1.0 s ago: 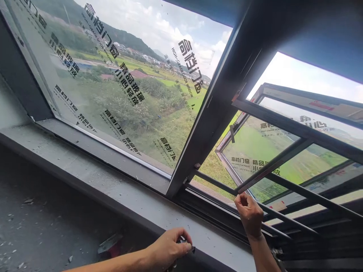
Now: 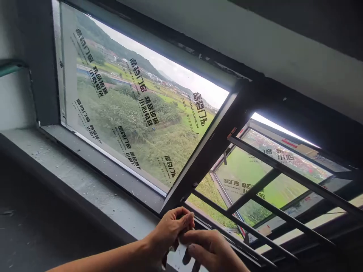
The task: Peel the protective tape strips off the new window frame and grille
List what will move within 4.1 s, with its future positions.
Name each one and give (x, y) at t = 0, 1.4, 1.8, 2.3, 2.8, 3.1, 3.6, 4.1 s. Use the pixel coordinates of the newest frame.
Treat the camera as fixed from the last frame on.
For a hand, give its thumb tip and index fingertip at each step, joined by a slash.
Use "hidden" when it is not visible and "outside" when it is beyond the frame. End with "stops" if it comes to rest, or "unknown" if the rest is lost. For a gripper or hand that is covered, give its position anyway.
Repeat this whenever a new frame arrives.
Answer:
bunch of peeled tape scraps: (173, 243) (161, 229) (163, 233) (164, 232) (173, 229) hidden hidden hidden
long white and red tape strip: (284, 168) (282, 166) (289, 171) (290, 172) (285, 171) (280, 168) (279, 168) (277, 168)
left hand: (194, 214)/(192, 220) (187, 199)/(181, 205) (190, 202)/(183, 209) (190, 206)/(184, 212) (192, 211)/(187, 216) (191, 209)/(187, 214) (188, 207)/(184, 212) (187, 206)/(183, 211)
right hand: (196, 231)/(188, 235) (229, 142)/(230, 139) (229, 142)/(231, 140) (244, 145)/(247, 140) (237, 146)/(240, 144) (229, 141)/(233, 140) stops

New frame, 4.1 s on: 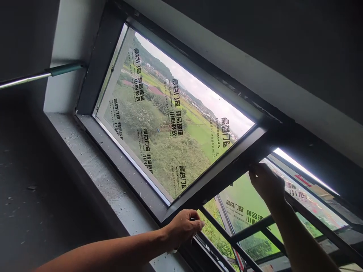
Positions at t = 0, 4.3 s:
long white and red tape strip: (295, 206) (245, 202)
left hand: (206, 223)/(200, 227) (281, 179)/(275, 181)

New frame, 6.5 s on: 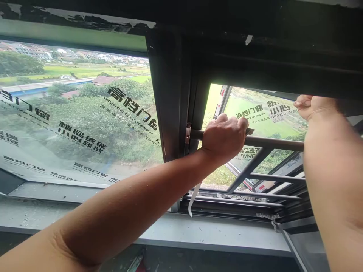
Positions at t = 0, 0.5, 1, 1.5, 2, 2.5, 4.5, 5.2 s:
bunch of peeled tape scraps: (247, 131) (247, 130) (247, 140) (225, 158) (264, 215) (246, 143) (243, 142) (243, 143)
long white and red tape strip: (195, 195) (193, 195) (194, 196) (214, 222) outside (213, 178) (210, 172) (202, 185)
wide printed tape strip: (286, 97) (255, 99) (259, 127) (255, 156) (289, 221) hidden hidden hidden
grey tape strip: (338, 133) (338, 133) (338, 133) (338, 133) (339, 127) (339, 124) (335, 126) (289, 177)
left hand: (241, 129)/(237, 129) (240, 127)/(238, 127) (242, 133)/(248, 116) (256, 158)/(236, 161) (277, 213)/(288, 222) (251, 124)/(244, 132) (249, 128)/(243, 135) (253, 129)/(245, 134)
right hand: (310, 89)/(307, 85) (255, 106)/(254, 111) unknown

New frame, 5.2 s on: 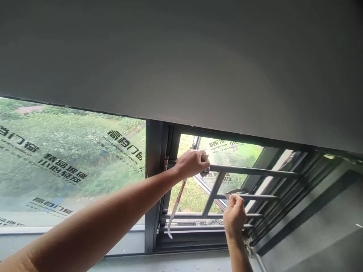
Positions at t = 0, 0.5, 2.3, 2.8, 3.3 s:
bunch of peeled tape scraps: (204, 171) (198, 200) (223, 222) (228, 219) (226, 215)
long white and red tape strip: (175, 206) (183, 228) (177, 226) hidden hidden
grey tape strip: (236, 194) (217, 187) (248, 209) (245, 215) (242, 219)
left hand: (209, 161)/(206, 164) (203, 192)/(203, 193) (236, 210)/(234, 204) (234, 211)/(237, 209) (227, 224)/(231, 221)
right hand: (233, 198)/(233, 198) (225, 200)/(223, 195) (248, 207)/(245, 213) unknown

